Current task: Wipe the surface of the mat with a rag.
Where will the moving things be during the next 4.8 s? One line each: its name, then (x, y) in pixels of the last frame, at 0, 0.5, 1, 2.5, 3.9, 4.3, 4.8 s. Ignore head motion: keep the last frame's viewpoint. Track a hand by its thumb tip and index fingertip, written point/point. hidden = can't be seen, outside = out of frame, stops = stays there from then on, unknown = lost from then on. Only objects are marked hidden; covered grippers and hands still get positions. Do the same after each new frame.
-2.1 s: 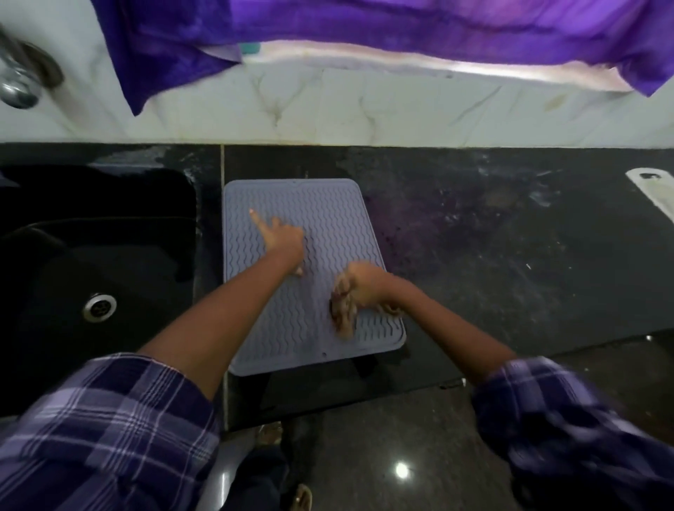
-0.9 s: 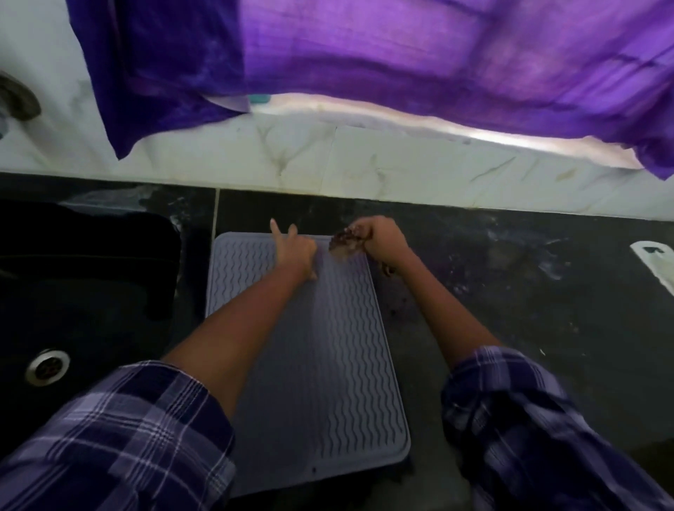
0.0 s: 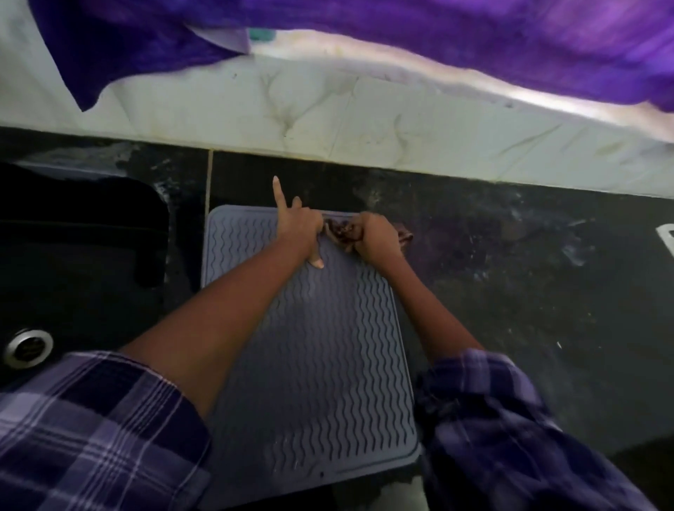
brown striped rag: (348, 234) (355, 231) (373, 343) (373, 373) (398, 279) (381, 285) (375, 271)
left hand: (325, 269)/(310, 230) (322, 267)/(309, 230) (320, 268)/(314, 225) (304, 362)/(301, 331) (343, 268)/(337, 221) (345, 269)/(337, 226) (342, 304)/(341, 262)
right hand: (357, 237)/(354, 232) (362, 237)/(362, 233) (384, 332)/(381, 329) (390, 380)/(388, 374) (402, 275)/(392, 273) (385, 281)/(386, 279) (382, 263)/(382, 260)

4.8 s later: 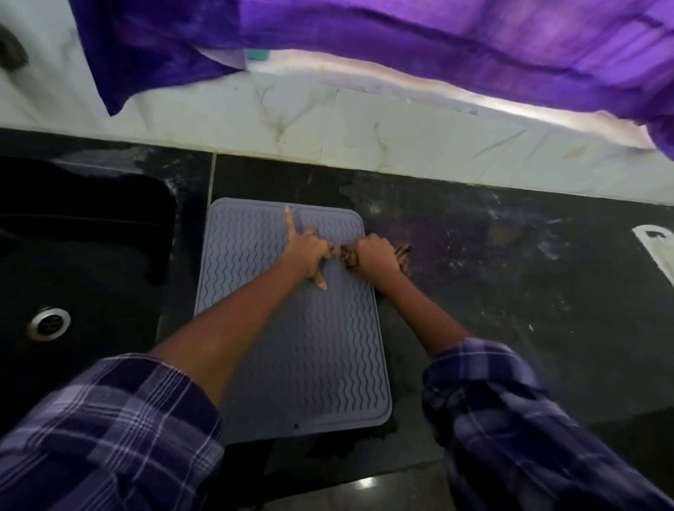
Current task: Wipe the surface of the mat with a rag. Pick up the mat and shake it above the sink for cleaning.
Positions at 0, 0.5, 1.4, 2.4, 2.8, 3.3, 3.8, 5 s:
gray ribbed silicone mat: (289, 307) (289, 307) (289, 307) (289, 307) (290, 313) (290, 306) (189, 314) outside
brown striped rag: (356, 256) (367, 299) (354, 368) (442, 307) (453, 311) stops
left hand: (326, 285)/(327, 250) (322, 296)/(319, 263) (307, 358)/(305, 308) (264, 284)/(263, 273) (224, 216)/(226, 202) (223, 187)/(225, 186) outside unknown
right hand: (360, 247)/(362, 246) (366, 305)/(360, 298) (361, 381)/(360, 369) (428, 312)/(435, 290) (357, 234)/(355, 220) (351, 200)/(351, 200) (281, 58)/(279, 76) outside

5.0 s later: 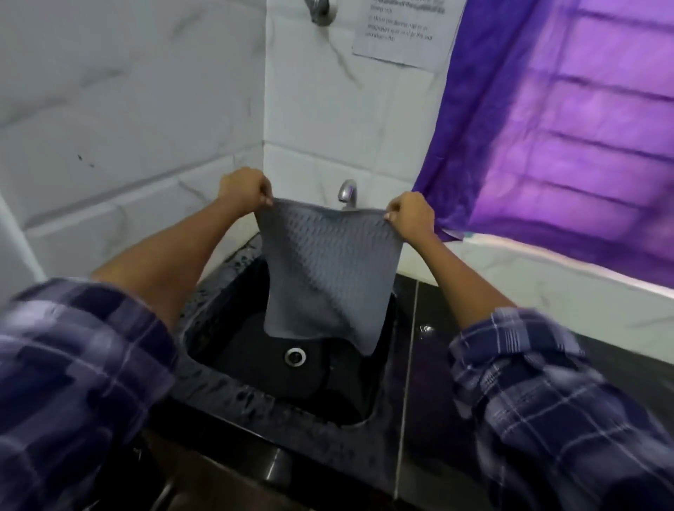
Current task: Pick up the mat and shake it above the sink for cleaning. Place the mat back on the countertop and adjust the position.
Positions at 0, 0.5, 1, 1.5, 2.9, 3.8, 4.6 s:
gray ribbed silicone mat: (326, 274) (325, 272) (322, 275) (315, 272) (545, 414) (475, 387) (493, 402)
left hand: (273, 206)/(270, 201) (279, 201)/(273, 198) (282, 207)/(277, 205) (288, 208)/(289, 209) (475, 268)/(473, 261) (436, 297)/(434, 293) (429, 441)/(425, 432)
right hand: (389, 217)/(387, 217) (387, 220)/(385, 221) (386, 235)/(385, 234) (382, 228)/(381, 229) (644, 308)/(642, 302) (526, 325)/(525, 324) (520, 478)/(526, 481)

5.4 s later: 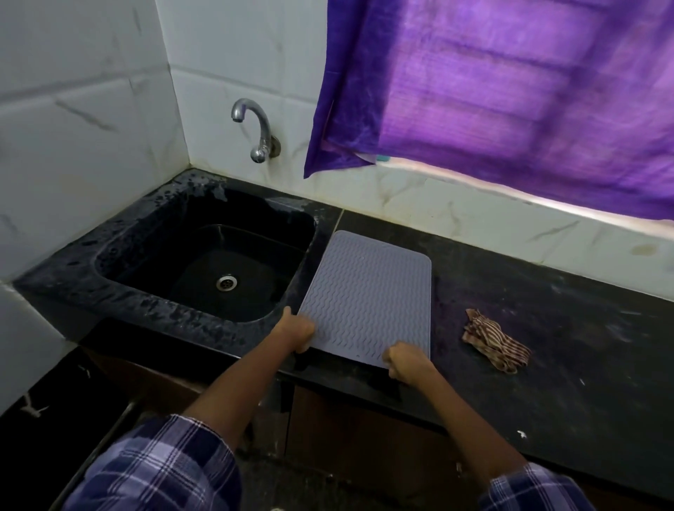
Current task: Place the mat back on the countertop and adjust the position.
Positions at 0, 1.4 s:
left hand: (299, 333)/(299, 332) (310, 332)/(315, 338)

